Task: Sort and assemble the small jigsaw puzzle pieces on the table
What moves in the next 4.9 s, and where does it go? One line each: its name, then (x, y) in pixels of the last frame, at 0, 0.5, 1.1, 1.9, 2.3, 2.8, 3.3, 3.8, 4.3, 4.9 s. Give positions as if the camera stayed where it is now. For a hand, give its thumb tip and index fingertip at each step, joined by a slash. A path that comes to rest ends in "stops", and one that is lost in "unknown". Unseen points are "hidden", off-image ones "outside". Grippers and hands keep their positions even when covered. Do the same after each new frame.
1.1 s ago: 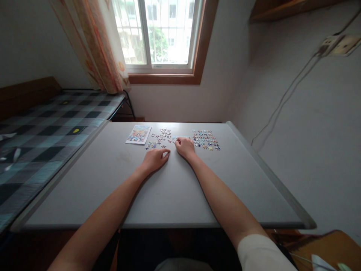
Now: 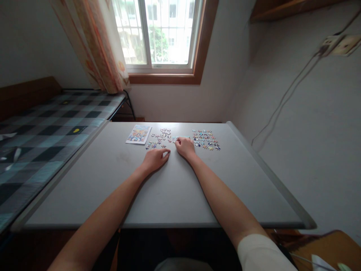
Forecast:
left hand: (169, 155)/(170, 152) (169, 155)/(170, 152) (169, 155)/(170, 152) (169, 155)/(170, 152) (169, 155)/(170, 152) (169, 155)/(170, 152) (169, 155)/(170, 152) (169, 155)/(170, 152) (168, 155)/(170, 152) (157, 145)/(156, 151)
right hand: (178, 142)/(176, 144) (178, 142)/(176, 144) (177, 142)/(176, 143) (178, 142)/(176, 144) (178, 142)/(176, 143) (178, 141)/(176, 143) (180, 140)/(177, 138) (177, 142)/(176, 143) (177, 142)/(176, 144) (172, 137)/(172, 138)

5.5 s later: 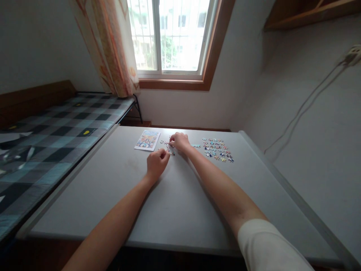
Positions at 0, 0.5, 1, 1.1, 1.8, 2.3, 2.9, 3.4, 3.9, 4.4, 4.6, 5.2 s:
small pale patterned jigsaw piece: (171, 143) (171, 138) (186, 147) (185, 148) (183, 151) stops
left hand: (167, 151)/(164, 160) (172, 154)/(168, 162) (176, 158)/(171, 166) (177, 159)/(172, 167) (180, 163)/(173, 170) (180, 163)/(173, 170) (180, 164)/(173, 170) (180, 164)/(173, 170) (180, 164)/(173, 171) (180, 164)/(174, 171) (181, 165)/(174, 171) (181, 167)/(176, 171)
right hand: (169, 143)/(170, 142) (170, 139)/(170, 138) (185, 147)/(184, 145) (185, 148)/(184, 148) (186, 151)/(183, 151) (186, 152)/(185, 152) (186, 153)/(183, 153) (185, 153)/(181, 153) (184, 154)/(180, 154) (188, 151)/(183, 149) stops

